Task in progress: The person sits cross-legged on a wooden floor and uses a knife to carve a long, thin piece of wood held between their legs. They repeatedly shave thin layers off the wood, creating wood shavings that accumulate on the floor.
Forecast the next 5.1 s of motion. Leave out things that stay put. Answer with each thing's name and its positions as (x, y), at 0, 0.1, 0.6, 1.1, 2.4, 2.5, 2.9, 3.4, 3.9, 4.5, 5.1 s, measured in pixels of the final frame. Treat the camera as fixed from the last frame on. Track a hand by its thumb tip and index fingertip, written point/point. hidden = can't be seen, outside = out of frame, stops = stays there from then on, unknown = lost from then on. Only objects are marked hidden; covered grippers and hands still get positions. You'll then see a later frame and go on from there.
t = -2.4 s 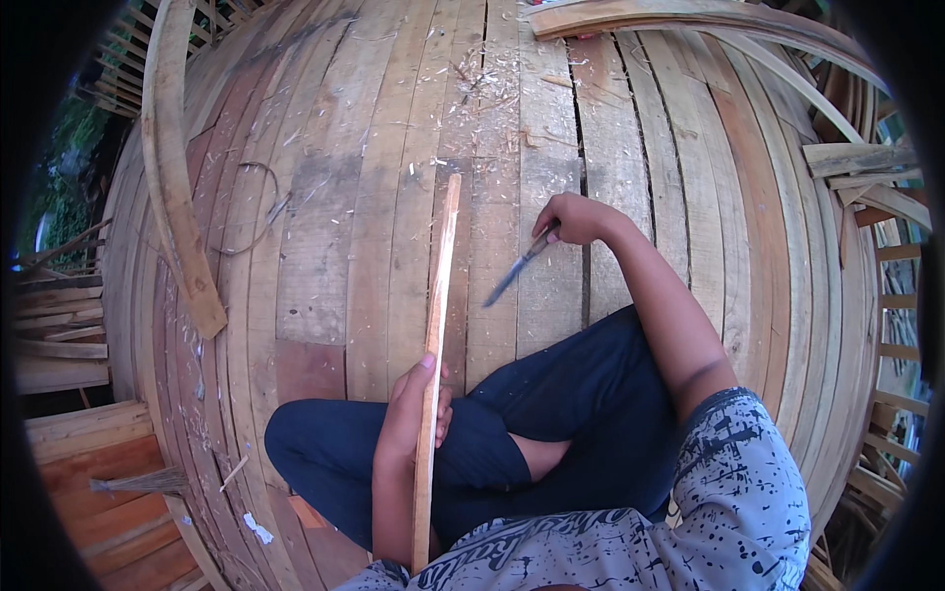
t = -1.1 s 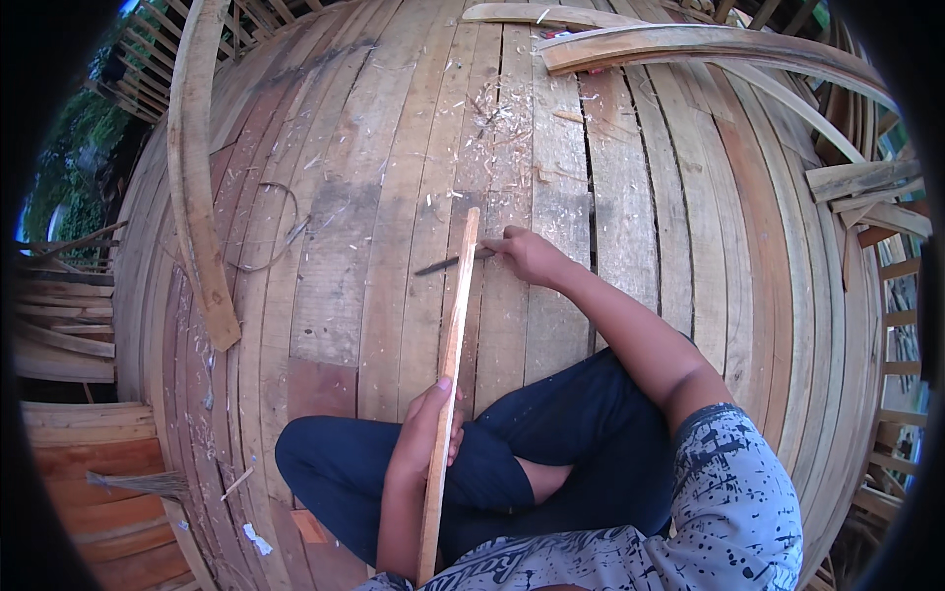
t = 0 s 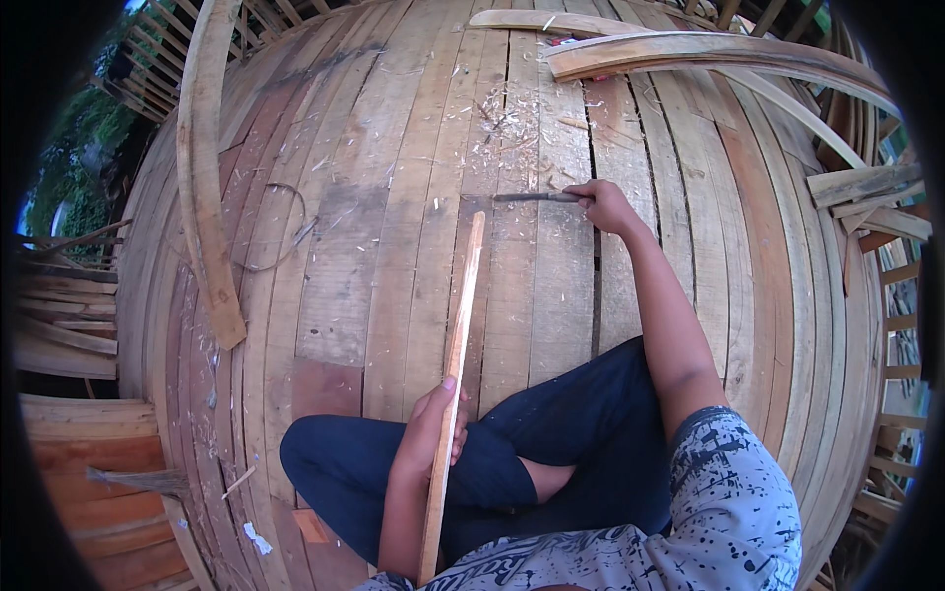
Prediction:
long thin wooden stick: (450, 393) (451, 394) (450, 391) (451, 391) (453, 391) (453, 391) (457, 389) (457, 393) (458, 397) (459, 402) (464, 409)
metal carving knife: (543, 197) (542, 249) (549, 231) (523, 278) (595, 203) (596, 187) (557, 207) (580, 174) (559, 177) (550, 159) (476, 281)
right hand: (585, 206)/(569, 194) (582, 223)/(563, 215) (588, 220)/(571, 211) (557, 258)/(540, 252) (633, 209)/(624, 197) (627, 209)/(617, 197) (592, 213)/(584, 203) (613, 189)/(605, 178) (594, 188)/(583, 178) (565, 184)/(565, 200) (510, 290)/(512, 281)

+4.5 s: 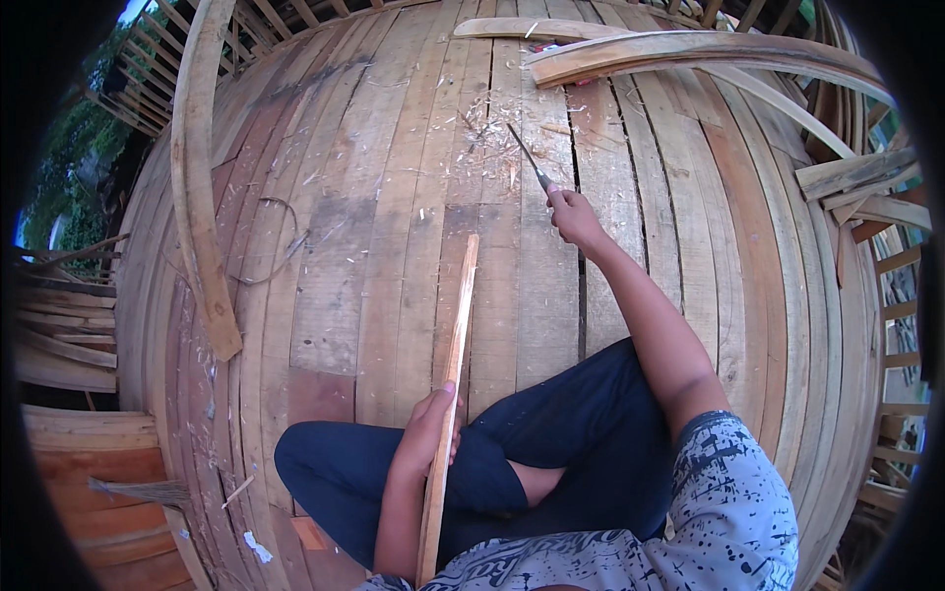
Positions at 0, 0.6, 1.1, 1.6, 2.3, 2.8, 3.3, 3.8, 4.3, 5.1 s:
long thin wooden stick: (447, 406) (453, 413) (453, 413) (450, 409) (464, 428) (472, 447) (472, 442) (455, 431) stops
metal carving knife: (534, 165) (464, 288) (472, 307) (455, 306) (487, 281) (486, 313) (490, 301) (484, 277) (472, 276) (458, 307)
left hand: (450, 382)/(462, 406) (460, 380)/(464, 410) (458, 380)/(462, 410) (453, 376)/(463, 405) (474, 390)/(475, 415) (490, 403)/(470, 414) (487, 403)/(472, 418) (457, 373)/(475, 411) stops
right hand: (550, 190)/(551, 205) (497, 296)/(499, 287) (482, 291)/(502, 305) (484, 273)/(503, 286) (508, 284)/(525, 286) (515, 290)/(534, 291) (513, 292)/(531, 292) (500, 281)/(519, 288) (493, 283)/(514, 285) (491, 296)/(510, 291)

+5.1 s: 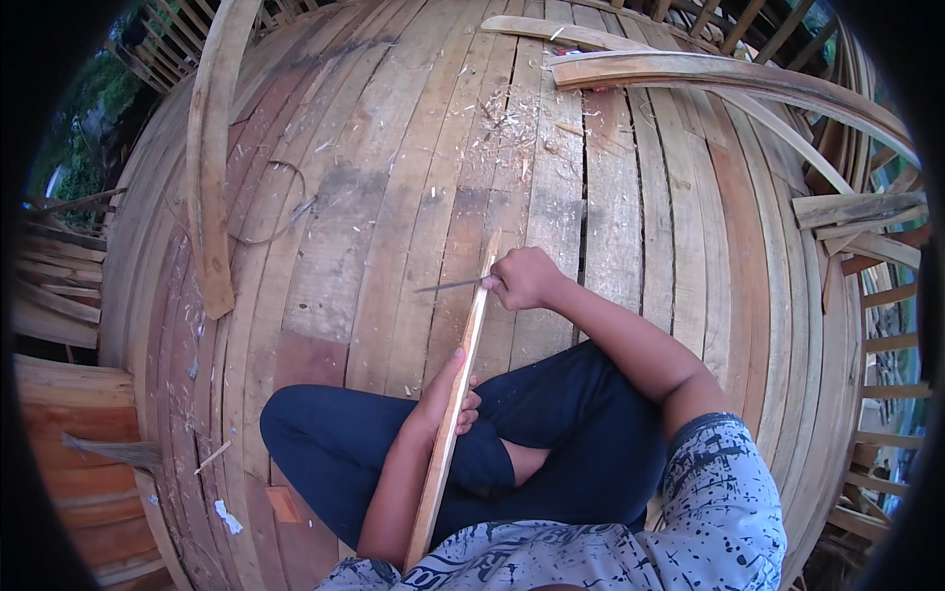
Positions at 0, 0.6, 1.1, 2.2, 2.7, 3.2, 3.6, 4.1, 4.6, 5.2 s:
metal carving knife: (461, 284) (495, 261) (471, 286) (475, 273) (473, 269) (479, 264) (464, 283) (470, 294) (493, 261) (491, 268)
right hand: (495, 275)/(512, 275) (519, 263)/(537, 272) (506, 275)/(523, 279) (494, 275)/(515, 277) (492, 276)/(514, 280) (506, 262)/(525, 269) (491, 278)/(508, 279) (506, 279)/(526, 279) (512, 268)/(532, 269) (510, 256)/(533, 255)

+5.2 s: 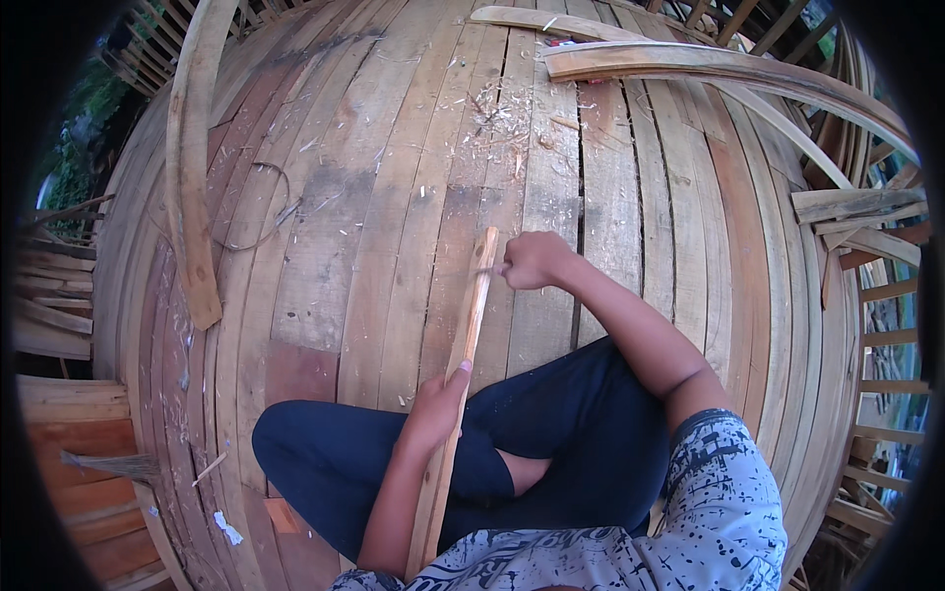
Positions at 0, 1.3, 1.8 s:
metal carving knife: (486, 270) (492, 246) (503, 231)

